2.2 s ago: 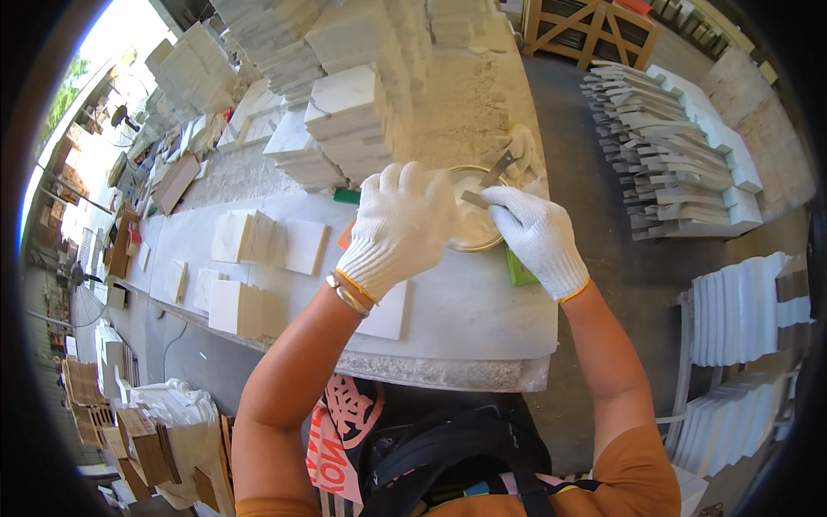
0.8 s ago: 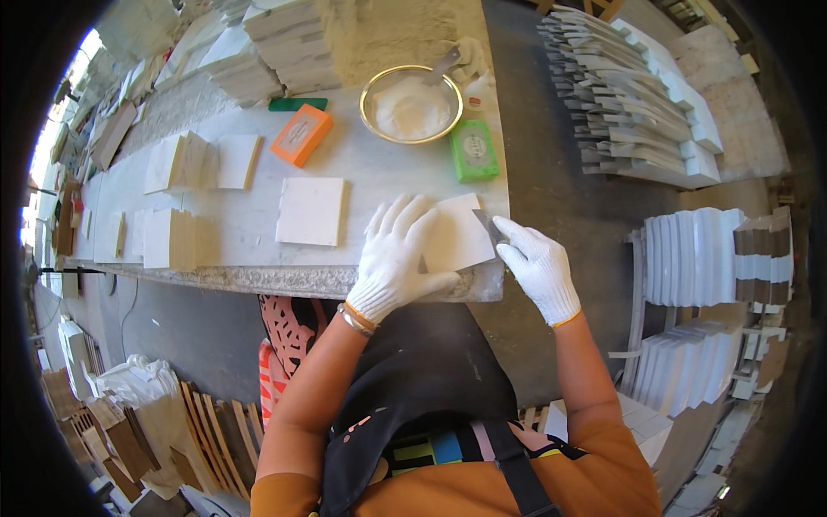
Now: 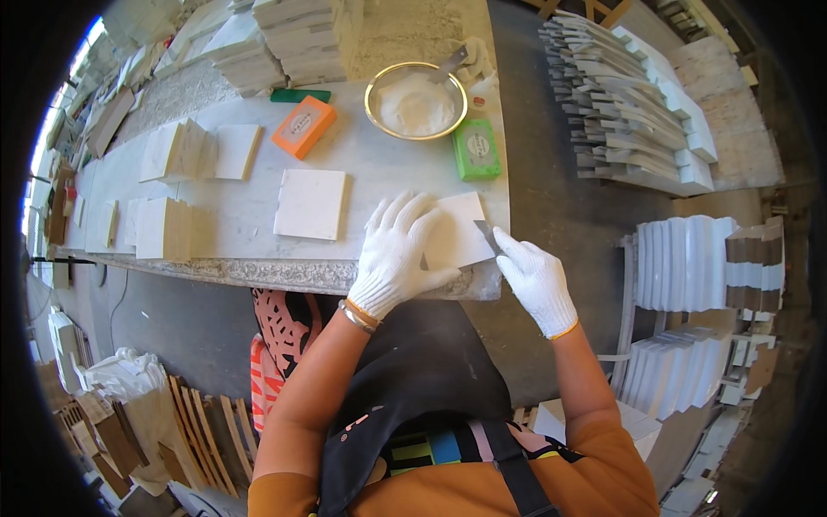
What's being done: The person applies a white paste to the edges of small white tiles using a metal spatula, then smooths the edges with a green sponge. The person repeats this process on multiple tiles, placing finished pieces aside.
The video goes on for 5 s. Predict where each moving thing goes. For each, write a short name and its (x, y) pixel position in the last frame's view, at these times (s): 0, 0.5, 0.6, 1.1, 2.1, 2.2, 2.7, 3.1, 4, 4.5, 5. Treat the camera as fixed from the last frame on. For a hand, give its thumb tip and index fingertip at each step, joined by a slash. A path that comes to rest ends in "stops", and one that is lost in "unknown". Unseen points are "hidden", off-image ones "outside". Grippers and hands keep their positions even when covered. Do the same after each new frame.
flat metal spatula blade: (490, 237) (481, 218) (479, 227) (480, 226) (466, 238) (465, 238) (474, 226) (526, 250) (479, 285) (413, 316) (476, 313)
right hand: (500, 260)/(496, 231) (496, 241)/(489, 212) (494, 247)/(488, 219) (495, 247)/(487, 220) (486, 254)/(473, 231) (488, 250)/(476, 226) (490, 247)/(480, 226) (537, 270)/(530, 247) (492, 299)/(483, 276) (426, 344)/(416, 299) (485, 338)/(480, 309)

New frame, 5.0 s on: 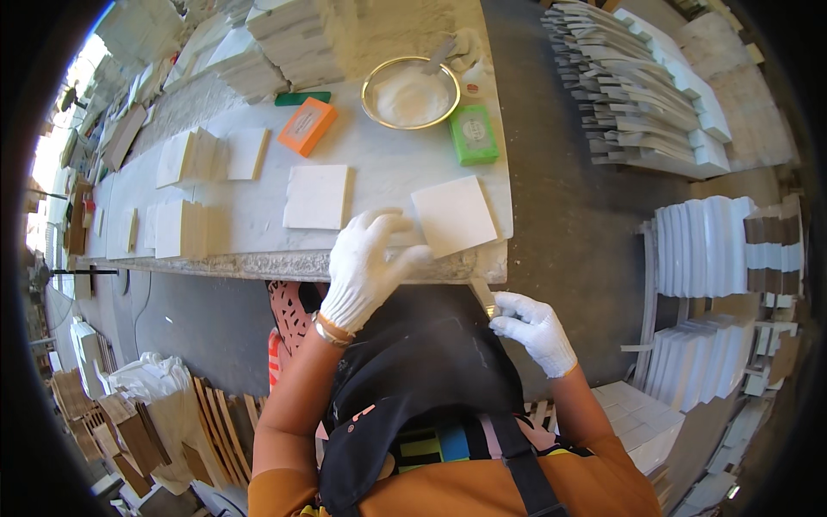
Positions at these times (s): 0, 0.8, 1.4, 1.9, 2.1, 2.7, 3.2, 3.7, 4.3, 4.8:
white square marble tile: (454, 216) (448, 243) (425, 243) (435, 256) (425, 259) (426, 259) (466, 253) (432, 262) (433, 286) (413, 242)
flat metal spatula blade: (486, 299) (472, 245) (427, 213) (438, 223) (507, 195) (472, 231) (544, 261) (499, 260) (490, 247) (510, 167)
left hand: (420, 248)/(402, 222) (462, 288)/(420, 209) (412, 253)/(417, 220) (424, 264)/(426, 236) (409, 261)/(417, 239) (402, 262)/(411, 236) (441, 265)/(453, 232) (417, 287)/(423, 254) (420, 287)/(423, 263) (394, 235)/(400, 218)
right hand: (495, 324)/(489, 294) (469, 265)/(463, 266) (431, 237)/(439, 239) (448, 202)/(445, 199) (516, 178)/(505, 178) (441, 253)/(459, 217) (521, 278)/(525, 243) (477, 280)/(469, 251) (498, 227)/(464, 242) (517, 170)/(498, 179)

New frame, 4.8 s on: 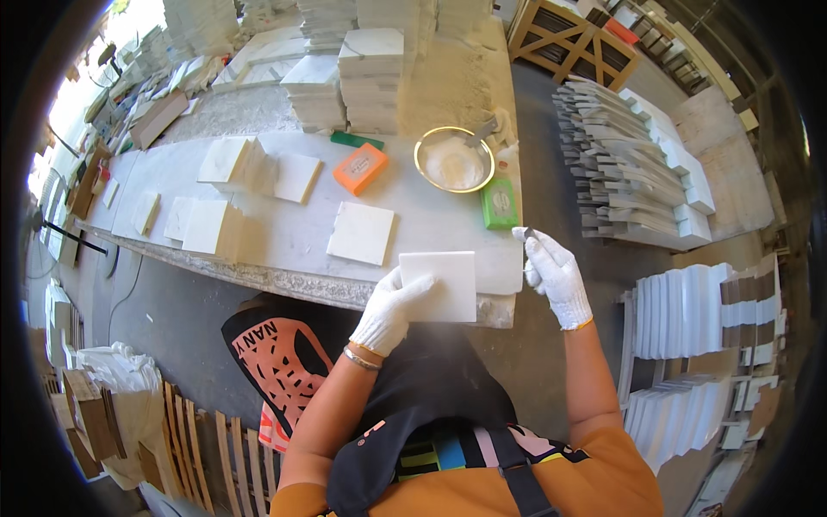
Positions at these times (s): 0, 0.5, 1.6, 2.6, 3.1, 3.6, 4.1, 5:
white square marble tile: (438, 287) (441, 235) (435, 223) (436, 223) (437, 214) stops
flat metal spatula blade: (527, 234) (490, 180) (468, 162) (475, 158) stops
left hand: (427, 278)/(430, 265) (427, 228)/(431, 221) (418, 222)/(420, 212) (423, 224)/(424, 213) (424, 213)/(424, 204) stops
right hand: (533, 237)/(515, 242) (506, 196)/(499, 191) (473, 171)/(468, 169) (485, 175)/(479, 168) (485, 170)/(479, 162) (487, 168)/(481, 159) (479, 170)/(472, 167) (485, 172)/(479, 164)

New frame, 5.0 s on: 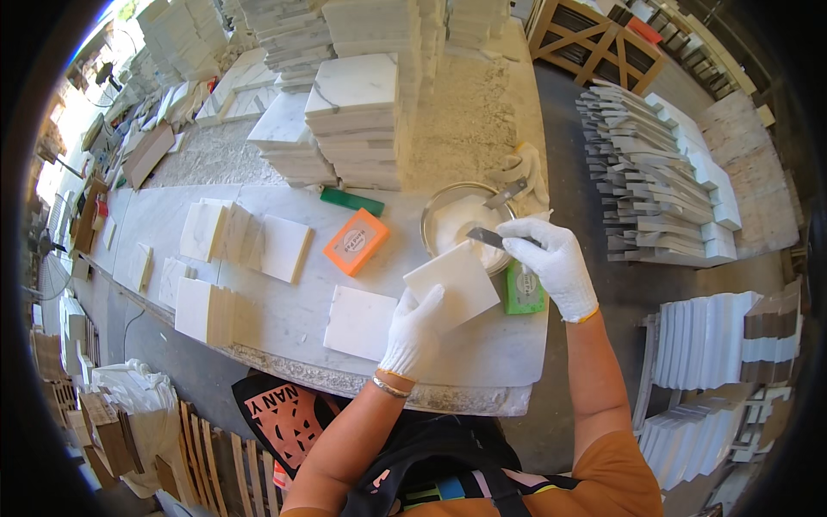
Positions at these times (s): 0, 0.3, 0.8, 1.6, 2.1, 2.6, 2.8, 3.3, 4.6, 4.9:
flat metal spatula blade: (492, 239) (494, 253) (500, 253) (498, 260) stops
small white glue bottle: (540, 216) (540, 216) (540, 216) (551, 221) (516, 256) (513, 257) (514, 257) (517, 258) (555, 217) (540, 221)
right hand: (510, 244)/(502, 232) (510, 257)/(501, 245) (503, 257)/(503, 248) (537, 235)/(541, 221) (514, 269)/(512, 251) (513, 269)/(509, 252) unknown

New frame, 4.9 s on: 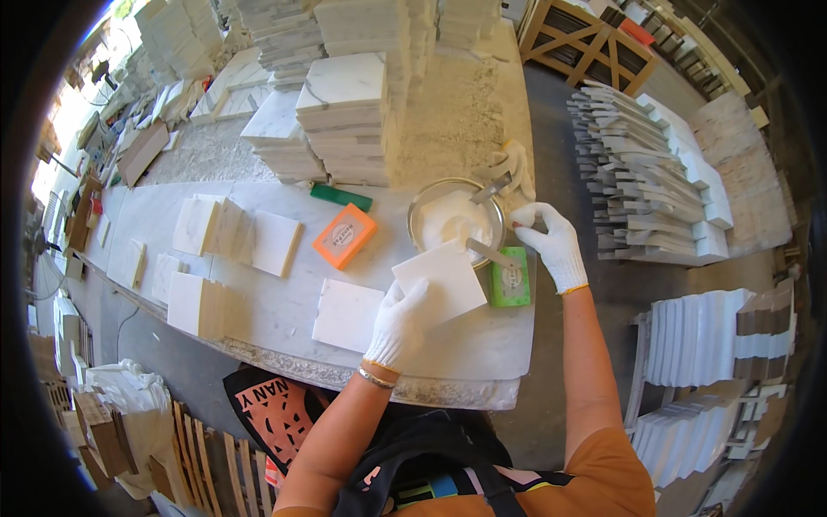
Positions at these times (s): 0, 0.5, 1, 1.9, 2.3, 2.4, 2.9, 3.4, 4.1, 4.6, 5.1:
white square marble tile: (439, 283) (431, 279) (415, 267) (422, 252) (482, 352) (489, 350) (496, 346) stops
flat metal spatula blade: (491, 253) (485, 250) (475, 236) (499, 251) (568, 325) (566, 344) (535, 348) (534, 350) (528, 346) (513, 358) (529, 362)
left hand: (420, 283)/(423, 267) (414, 275)/(416, 261) (407, 261)/(407, 246) (429, 258)/(423, 240) (485, 342)/(481, 334) (493, 340)/(486, 329) (505, 372)/(504, 325) (489, 381)/(490, 333) (492, 381)/(490, 333) (491, 380)/(495, 335) (496, 380)/(491, 327)
right hand: (519, 229)/(521, 213) (493, 259)/(495, 243) (490, 239)/(483, 233) (505, 268)/(508, 248) (561, 333)/(561, 333) (562, 349)/(559, 345) (542, 350)/(535, 335) (541, 360)/(536, 341) (536, 356)/(531, 339) (528, 362)/(522, 347) (531, 379)/(531, 354)

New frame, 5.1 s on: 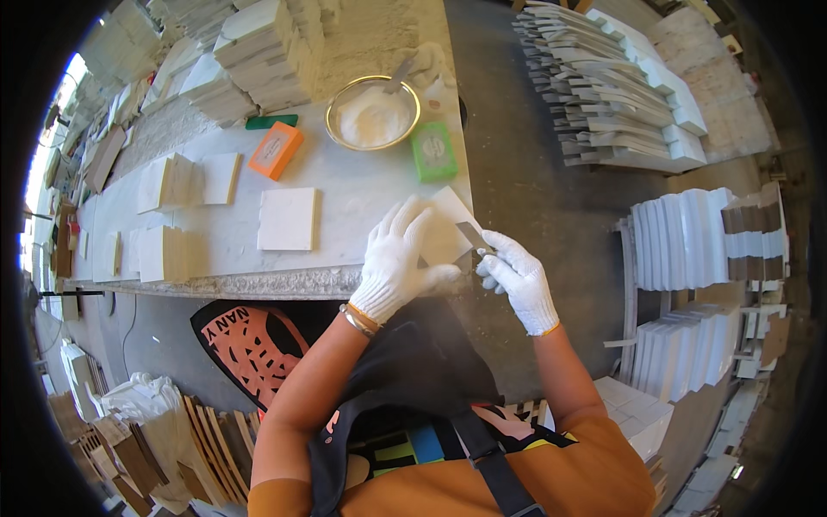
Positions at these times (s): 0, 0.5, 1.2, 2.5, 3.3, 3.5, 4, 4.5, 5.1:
white square marble tile: (442, 229) (440, 227) (439, 230) (443, 230) (441, 231) (448, 232) (446, 231) (459, 229) (454, 227)
flat metal spatula blade: (474, 238) (518, 268) (492, 305) (472, 244) (437, 160) (390, 132) (401, 130) stops
green sponge block: (434, 153) (434, 153) (434, 153) (434, 153) (434, 153) (434, 153) (430, 161) (508, 208) (499, 235)
left hand: (449, 268)/(428, 210) (481, 276)/(468, 224) (495, 315)/(490, 316) (436, 276)/(425, 238) (447, 277)/(430, 228) (450, 280)/(432, 225) (451, 280)/(429, 222) (454, 264)/(457, 212) (455, 265)/(457, 216)
right hand: (487, 262)/(483, 237) (528, 297)/(541, 255) (508, 330)/(514, 289) (495, 255)/(486, 241) (458, 174)/(450, 158) (398, 137)/(398, 127) (413, 153)/(440, 117) (516, 218)/(507, 180) (493, 247)/(504, 208)

